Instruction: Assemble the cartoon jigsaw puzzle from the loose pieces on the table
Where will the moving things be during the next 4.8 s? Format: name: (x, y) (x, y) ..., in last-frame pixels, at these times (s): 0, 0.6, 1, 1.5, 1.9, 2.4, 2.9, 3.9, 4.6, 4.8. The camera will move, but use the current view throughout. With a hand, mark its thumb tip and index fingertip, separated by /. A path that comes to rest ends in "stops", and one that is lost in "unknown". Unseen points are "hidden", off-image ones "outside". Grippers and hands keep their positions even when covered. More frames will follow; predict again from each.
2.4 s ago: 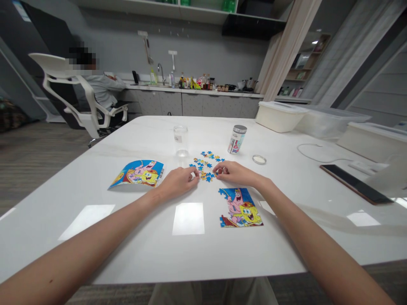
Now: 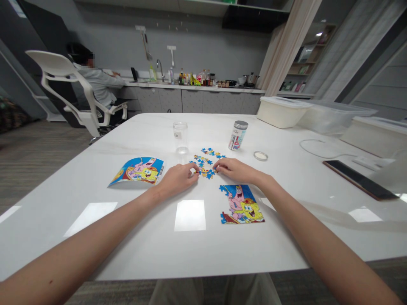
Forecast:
blue jigsaw piece: (223, 156) (223, 156) (220, 159) (218, 168) (217, 166) (218, 167) (219, 170) (221, 169) (219, 171) (218, 168)
right hand: (217, 168)/(213, 170) (225, 166)/(221, 167) (224, 166)/(217, 164) (221, 167)/(218, 169) stops

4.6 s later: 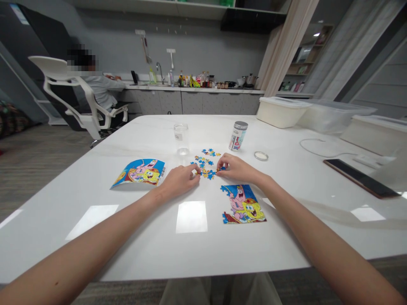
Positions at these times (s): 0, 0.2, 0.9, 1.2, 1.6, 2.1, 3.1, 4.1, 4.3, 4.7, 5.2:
right hand: (218, 173)/(217, 171) (221, 167)/(217, 169) (227, 162)/(221, 162) (216, 170)/(209, 171) (211, 176)/(208, 174) (215, 163)/(214, 164) (213, 167)/(210, 167) (215, 167)/(211, 169) (215, 168)/(210, 168) (215, 167)/(210, 160) (215, 167)/(210, 161)

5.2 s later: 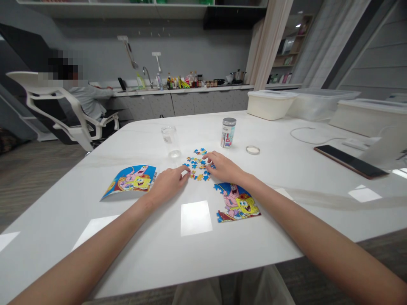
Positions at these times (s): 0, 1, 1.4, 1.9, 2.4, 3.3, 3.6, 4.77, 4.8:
pink jigsaw piece: hidden (198, 172) (198, 176) (201, 181) (204, 183) (204, 176) (205, 178) stops
left hand: (189, 174)/(189, 174) (202, 173)/(197, 177) (203, 174)/(198, 178) (206, 175)/(200, 182) (206, 179)/(201, 183) (206, 181)/(202, 184) (207, 183)/(202, 185) (206, 178)/(200, 183) (206, 178)/(200, 183)
right hand: (208, 166)/(203, 161) (200, 169)/(199, 174) (201, 180)/(202, 175) (203, 184)/(203, 176) (208, 186)/(207, 178) (206, 179)/(202, 175) (205, 178)/(206, 177) (208, 183)/(207, 179) (208, 184)/(207, 179)

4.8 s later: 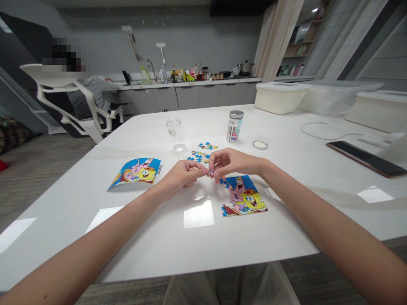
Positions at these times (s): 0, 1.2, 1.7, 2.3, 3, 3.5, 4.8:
pink jigsaw piece: (211, 173) (226, 197) (227, 198) (226, 199) (223, 181) stops
left hand: (212, 172)/(205, 176) (218, 218)/(230, 218) (219, 218)/(231, 218) (220, 218)/(231, 219) (218, 217)/(232, 217) (219, 216)/(229, 215) (218, 214)/(212, 217)
right hand: (213, 177)/(212, 173) (231, 199)/(230, 201) (231, 201)/(231, 200) (231, 201)/(231, 200) (226, 187)/(229, 182) stops

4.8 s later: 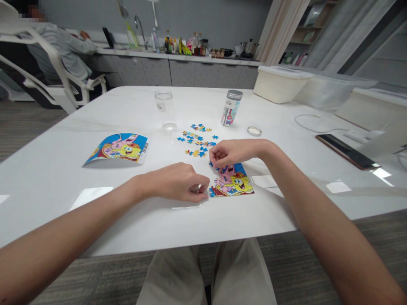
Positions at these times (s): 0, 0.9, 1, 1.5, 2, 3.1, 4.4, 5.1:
pink jigsaw piece: (214, 164) (214, 164) (214, 164) (213, 164) (214, 164) (215, 177) stops
left hand: (205, 196)/(198, 197) (204, 195)/(199, 197) (205, 195)/(199, 197) (204, 194)/(213, 194) (204, 194)/(211, 195) (204, 194)/(215, 195) stops
right hand: (216, 170)/(219, 167) (216, 171)/(219, 168) (216, 172)/(219, 169) (216, 171)/(219, 169) (216, 172)/(219, 169) (216, 178)/(217, 180) (222, 180)/(219, 183) (221, 180)/(218, 183)

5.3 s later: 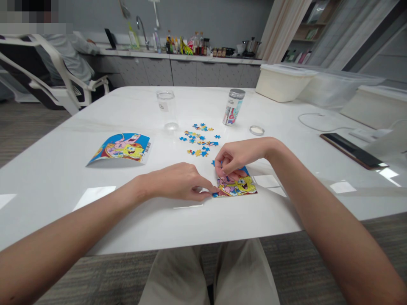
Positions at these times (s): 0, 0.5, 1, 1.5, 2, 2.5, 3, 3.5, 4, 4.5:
cartoon reference picture sheet: (121, 148) (121, 148) (121, 148) (125, 151) (144, 173) (159, 201) (147, 191) (145, 177) stops
pink jigsaw piece: (219, 177) (220, 177) (223, 178) (216, 171) (218, 137) (220, 149) (218, 176) (218, 182) stops
left hand: (207, 194)/(218, 196) (208, 197)/(217, 197) (210, 200)/(220, 193) (149, 148)/(148, 131) (166, 165)/(164, 156) (201, 182)/(187, 182) (185, 193)/(174, 183) (207, 209)/(224, 194) stops
right hand: (223, 180)/(221, 183) (220, 180)/(224, 183) (219, 184)/(226, 181) (216, 174)/(222, 174) (216, 140)/(219, 141) (219, 151)/(220, 153) (223, 180)/(220, 175) (222, 185)/(221, 181) stops

